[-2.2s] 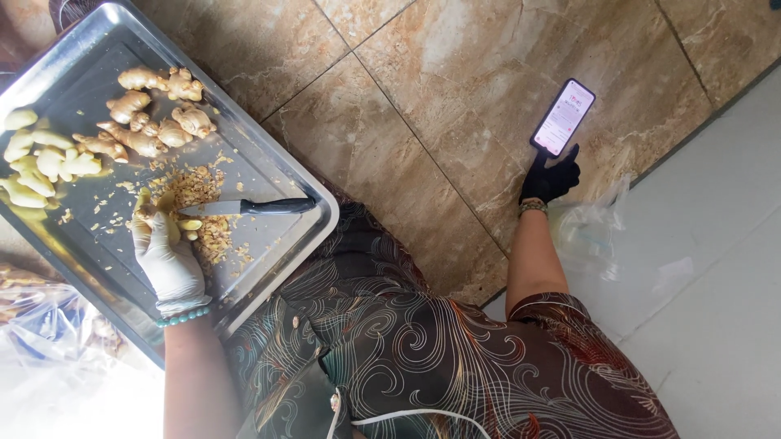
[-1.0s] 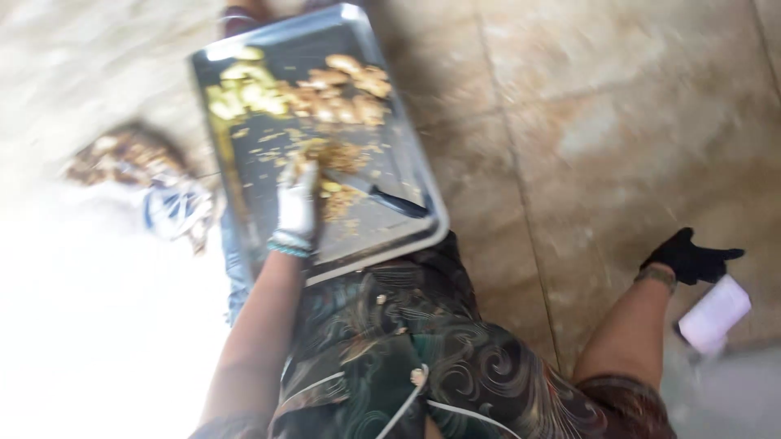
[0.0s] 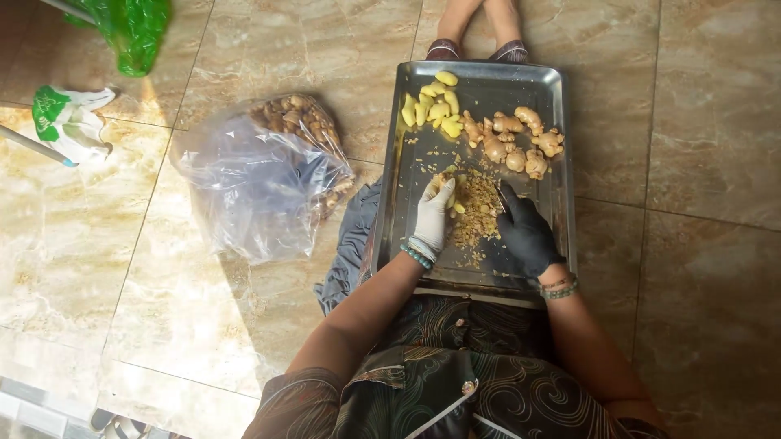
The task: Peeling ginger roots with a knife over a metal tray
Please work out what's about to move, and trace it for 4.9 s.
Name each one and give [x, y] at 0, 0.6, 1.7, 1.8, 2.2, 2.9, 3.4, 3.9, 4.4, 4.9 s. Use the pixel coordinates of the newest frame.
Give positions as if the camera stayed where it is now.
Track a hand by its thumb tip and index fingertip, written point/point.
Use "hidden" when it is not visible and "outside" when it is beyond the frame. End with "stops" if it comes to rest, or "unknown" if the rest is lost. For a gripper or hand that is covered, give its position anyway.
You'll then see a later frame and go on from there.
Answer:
black-handled knife: [505, 204] [454, 201] [432, 208] [425, 215] [423, 213] [428, 210] [425, 215] [428, 213] [421, 214] [408, 191]
partly peeled branched ginger root: [451, 193] [405, 172] [391, 174] [391, 177] [394, 169] [397, 169] [398, 168] [397, 171] [395, 172] [388, 152]
left hand: [450, 183]/[449, 177] [387, 164]/[397, 165] [380, 164]/[392, 159] [382, 170]/[393, 165] [382, 165]/[392, 158] [380, 169]/[393, 164] [384, 167]/[395, 160] [382, 165]/[402, 155] [384, 161]/[397, 152] [376, 146]/[388, 132]
right hand: [500, 217]/[500, 184] [434, 186]/[418, 156] [401, 196]/[389, 186] [400, 200]/[388, 189] [398, 199]/[387, 184] [405, 198]/[395, 187] [398, 197]/[388, 186] [399, 190]/[394, 183] [397, 197]/[389, 184] [391, 180]/[383, 167]

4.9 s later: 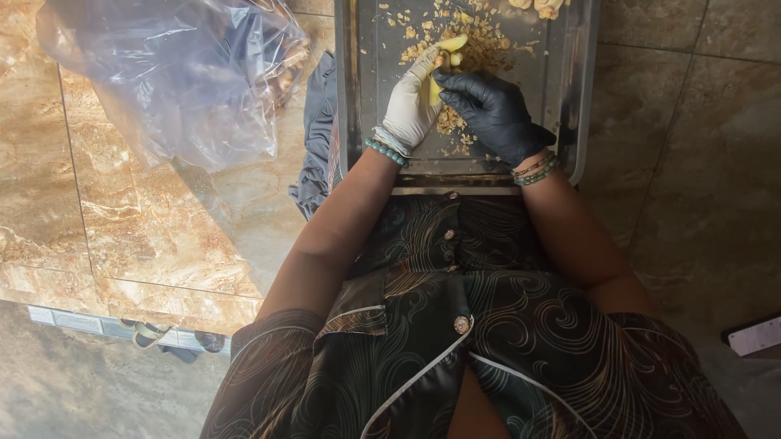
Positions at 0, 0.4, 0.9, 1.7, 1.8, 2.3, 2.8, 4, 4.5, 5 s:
black-handled knife: [494, 109] [501, 132] [504, 139] stops
partly peeled branched ginger root: [443, 67] [441, 95] [446, 105] [444, 101] [443, 101] [449, 103] [442, 97] stops
left hand: [432, 55]/[450, 41] [435, 81]/[450, 68] [446, 89]/[450, 74] [440, 91]/[449, 79] [441, 90]/[445, 78] [458, 112]/[454, 87] [440, 86]/[445, 71] [443, 91]/[454, 74] stops
right hand: [444, 100]/[441, 81] [461, 121]/[457, 89] [451, 128]/[452, 90] [448, 127]/[449, 94] [446, 130]/[448, 94] [460, 119]/[457, 90] [460, 125]/[457, 90] [456, 126]/[451, 101] stops

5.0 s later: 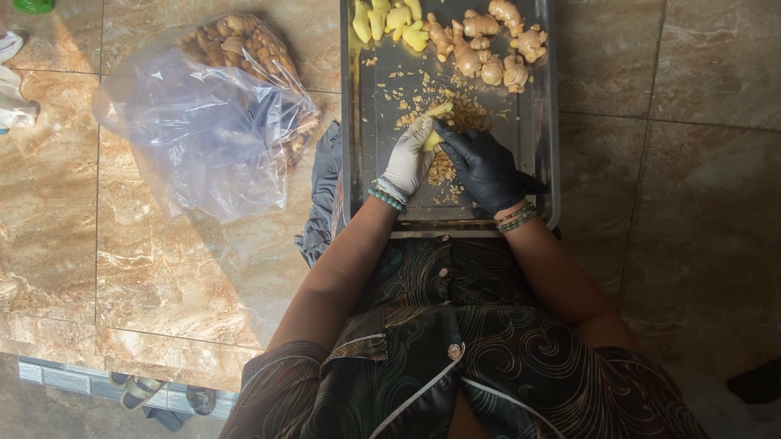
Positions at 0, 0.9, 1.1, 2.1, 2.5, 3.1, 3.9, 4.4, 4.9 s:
right hand: [446, 147]/[439, 130] [448, 145]/[440, 128] [454, 143]/[444, 126] [445, 148]/[442, 121] [452, 143]/[443, 131] [448, 143]/[441, 132] [449, 141]/[442, 130] [447, 146]/[441, 128] [456, 142]/[452, 119]

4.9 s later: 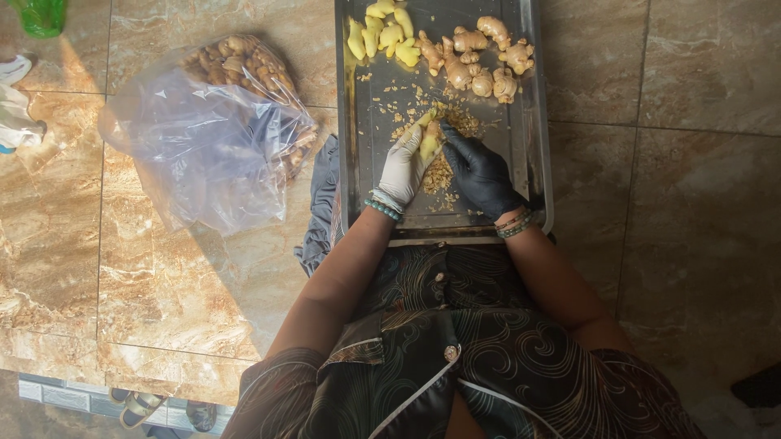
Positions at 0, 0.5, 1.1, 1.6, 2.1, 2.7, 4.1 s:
left hand: [422, 130]/[428, 116] [418, 129]/[430, 115] [422, 127]/[431, 117] [424, 134]/[432, 132] [423, 132]/[431, 128] [423, 131]/[430, 124] [425, 132]/[431, 121]
right hand: [447, 151]/[443, 129] [454, 147]/[447, 123] [431, 165]/[430, 131] [439, 156]/[433, 143] [440, 155]/[434, 144] [435, 157]/[434, 128] [440, 159]/[436, 135]

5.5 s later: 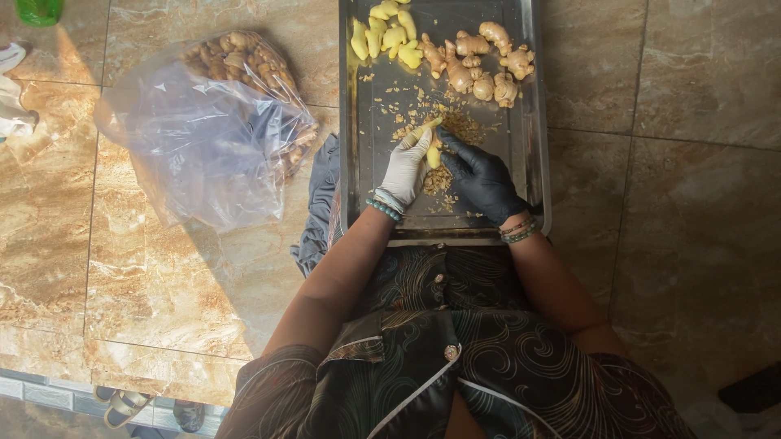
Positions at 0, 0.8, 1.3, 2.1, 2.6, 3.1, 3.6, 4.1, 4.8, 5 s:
right hand: [439, 157]/[437, 132] [447, 155]/[443, 129] [443, 158]/[440, 136] [438, 161]/[438, 135] [448, 147]/[443, 134] [464, 147]/[465, 123] [445, 159]/[441, 142] [442, 159]/[440, 134] stops

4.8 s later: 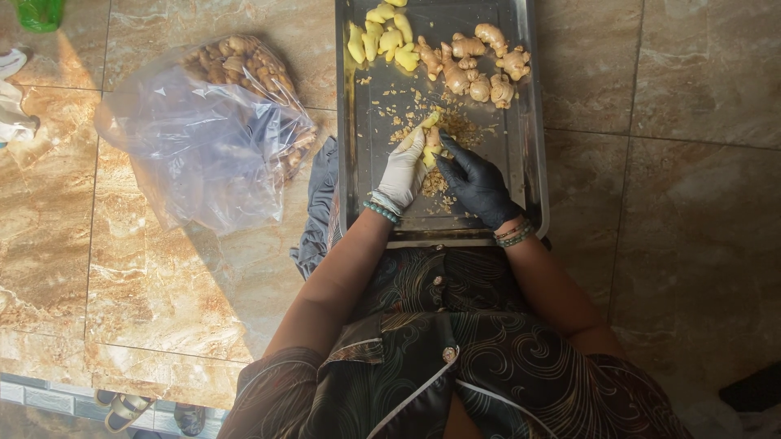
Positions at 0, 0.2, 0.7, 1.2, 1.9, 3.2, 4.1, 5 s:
right hand: [440, 166]/[441, 137] [440, 163]/[440, 138] [446, 159]/[441, 145] [444, 160]/[438, 148] [445, 160]/[437, 144] [437, 167]/[439, 148] [442, 157]/[439, 149] [456, 158]/[449, 145]

